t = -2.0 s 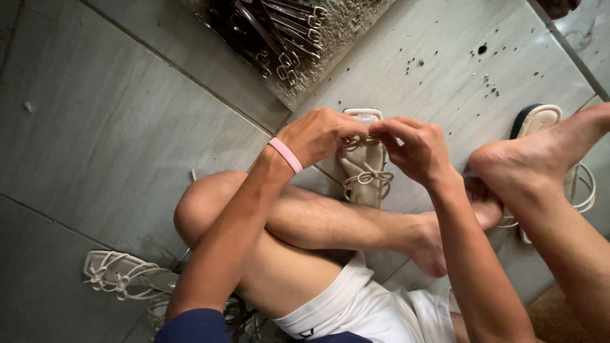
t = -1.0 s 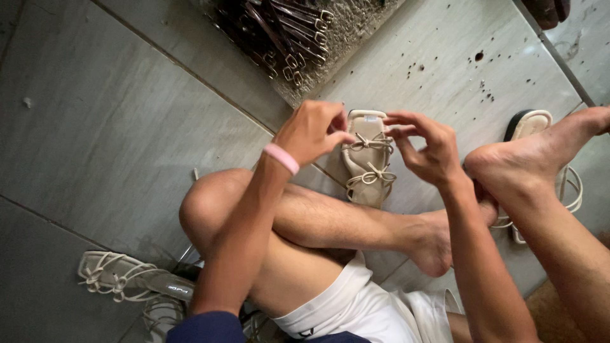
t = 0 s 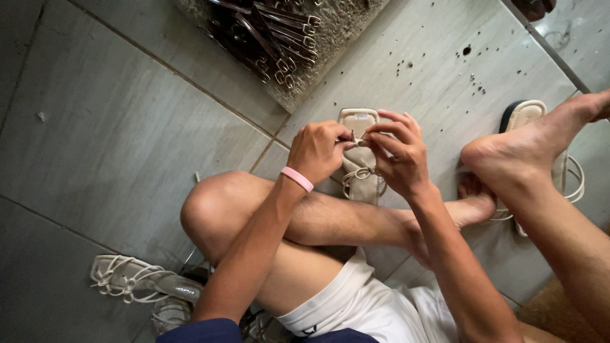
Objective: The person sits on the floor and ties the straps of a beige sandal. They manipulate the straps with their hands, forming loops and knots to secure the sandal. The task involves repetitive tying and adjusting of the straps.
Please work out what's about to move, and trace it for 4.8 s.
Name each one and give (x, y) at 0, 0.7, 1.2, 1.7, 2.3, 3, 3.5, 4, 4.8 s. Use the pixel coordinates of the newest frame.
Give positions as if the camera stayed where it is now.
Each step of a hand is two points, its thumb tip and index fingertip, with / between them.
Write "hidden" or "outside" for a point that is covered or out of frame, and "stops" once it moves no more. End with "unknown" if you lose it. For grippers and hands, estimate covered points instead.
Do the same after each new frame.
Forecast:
beige sandal with tied bows: (360, 159) (365, 160) (364, 159) (366, 158) (366, 158) (364, 152) stops
left hand: (350, 143)/(349, 139) (346, 140)/(366, 133) (351, 136)/(364, 128) (340, 149)/(343, 136) (348, 156)/(349, 141) (376, 173)/(373, 161) (375, 173)/(372, 162) (374, 173)/(371, 162) (343, 131)/(358, 99)
right hand: (369, 143)/(368, 139) (370, 153)/(375, 136) (379, 138)/(382, 130) (399, 146)/(388, 122) (424, 155)/(419, 134) (390, 169)/(387, 157) (387, 168)/(386, 158) (389, 167)/(388, 156) (361, 136)/(360, 126)

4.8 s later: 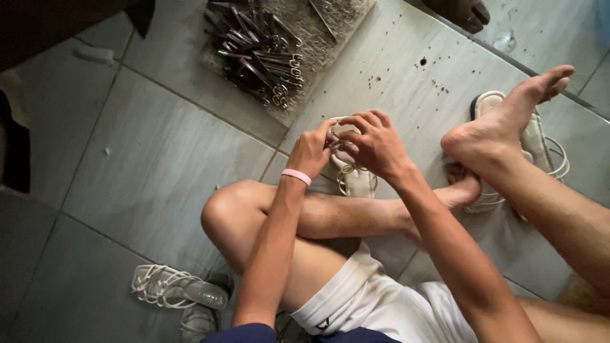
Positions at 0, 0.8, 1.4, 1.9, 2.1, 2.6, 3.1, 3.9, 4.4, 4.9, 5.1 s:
beige sandal with tied bows: (353, 162) (353, 159) (352, 156) (371, 137) (366, 142) (270, 319) outside stops
beige sandal with thin plain straps: (489, 131) (489, 131) (489, 131) (489, 131) (489, 131) (489, 131) (489, 131) (363, 64) (336, 108) stops
beige strappy heeled sandal: (199, 322) (199, 322) (199, 322) (199, 322) (199, 322) (199, 322) (199, 322) (227, 306) (329, 182) (506, 133) (509, 139)
bunch of beige cords: (233, 214) (233, 214) (233, 214) (233, 214) (233, 214) (233, 214) (233, 214) (233, 214) (233, 214) (247, 234) (234, 230)
left hand: (331, 148)/(337, 120) (332, 145)/(330, 131) (319, 146)/(315, 133) (352, 166)/(351, 124) (366, 167)/(353, 129) (296, 273)/(279, 252) (317, 337)/(306, 324) (252, 323)/(222, 323) (321, 259)/(291, 242) (251, 241)/(237, 238) (237, 237)/(235, 238)
right hand: (343, 146)/(341, 138) (347, 144)/(348, 136) (398, 137)/(401, 121) (381, 155)/(377, 143) (382, 157)/(374, 145) (543, 108)/(537, 101) (410, 50)/(402, 41) (378, 107)/(351, 103) (329, 206)/(312, 170) (403, 139)/(407, 159) (410, 140)/(418, 137)

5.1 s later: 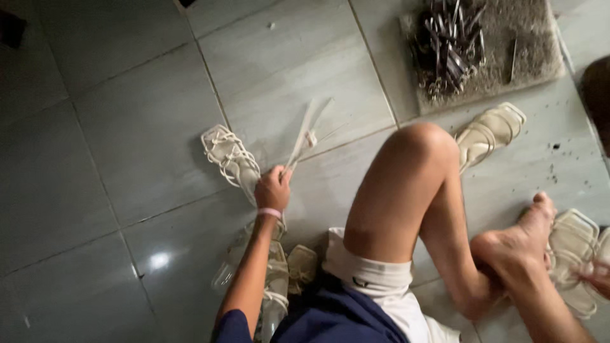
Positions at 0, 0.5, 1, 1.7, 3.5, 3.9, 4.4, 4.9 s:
bunch of beige cords: (293, 164) (425, 185) (457, 201) (452, 214) (257, 136) (319, 126) stops
single beige cord: hidden hidden hidden hidden hidden (525, 205) (457, 232) (444, 220)
left hand: (290, 171)/(286, 171) (402, 181)/(402, 179) (433, 206)/(435, 203) (441, 213)/(441, 210) (254, 169)/(255, 154) (343, 129)/(342, 119) (483, 169)/(485, 165) (471, 168)/(458, 175)
right hand: (556, 203)/(536, 209) (466, 179)/(446, 160) (516, 195)/(499, 181) (465, 195)/(458, 184) (494, 179)/(488, 171) (506, 220)/(498, 213) (456, 241)/(446, 235) (445, 232)/(434, 227)

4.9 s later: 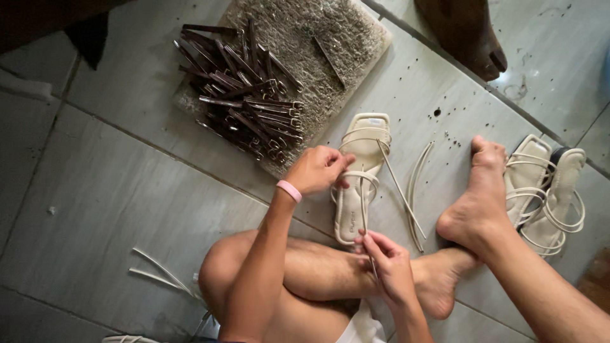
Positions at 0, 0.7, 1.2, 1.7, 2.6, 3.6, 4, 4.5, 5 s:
single beige cord: (365, 219) (366, 162) (357, 149) (371, 146) (376, 149) (400, 163) (397, 173) (378, 193) (374, 175)
left hand: (352, 164)/(346, 175) (363, 166)/(366, 150) (354, 167)/(355, 156) (356, 186)/(370, 150) (367, 185)/(376, 180) (369, 182)/(365, 180) (368, 188)/(367, 187) (369, 206)/(370, 203) (370, 210)/(370, 206)
right hand: (369, 239)/(360, 232) (362, 217)/(357, 208) (354, 217)/(362, 197) (366, 191)/(372, 185) (376, 157)/(374, 152) (382, 173)/(379, 174) (381, 181)/(380, 182) (382, 193)/(381, 191) (374, 186)/(372, 183)

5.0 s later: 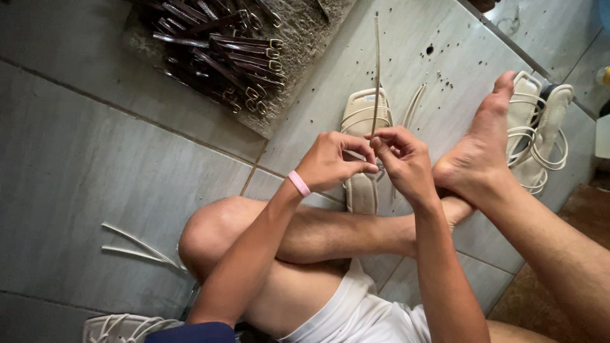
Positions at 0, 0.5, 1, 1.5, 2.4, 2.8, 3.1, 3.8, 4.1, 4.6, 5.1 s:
single beige cord: (374, 129) (377, 151) (379, 204) (392, 184) (371, 183) (360, 166) (367, 168) (370, 164) (372, 176) (373, 177) (370, 171)
right hand: (373, 141)/(371, 138) (385, 151)/(382, 147) (385, 217)/(385, 195) (389, 226)/(390, 216) (347, 188)/(346, 179) (350, 184)/(354, 179) (358, 177)/(362, 179) (367, 176)/(384, 152) (378, 177)/(383, 168) (398, 203)/(397, 201) (378, 189)/(387, 176)

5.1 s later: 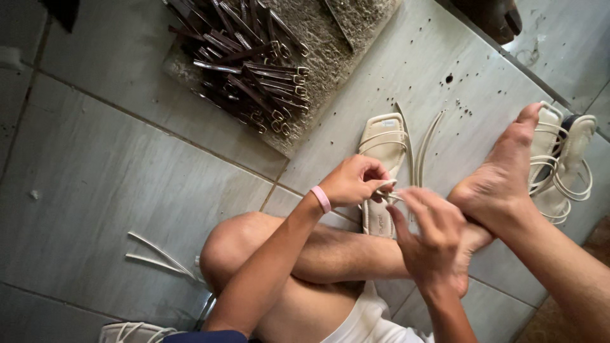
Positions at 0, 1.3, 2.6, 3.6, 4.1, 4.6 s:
left hand: (391, 183)/(390, 187) (383, 182)/(382, 183) (386, 186)/(386, 185) (383, 172)/(384, 178) (385, 173)/(383, 175) (387, 183)/(389, 178)
right hand: (397, 209)/(406, 196) (375, 190)/(384, 177) (388, 191)/(396, 177) (388, 201)/(392, 194) (383, 185)/(397, 171) (388, 191)/(404, 172)

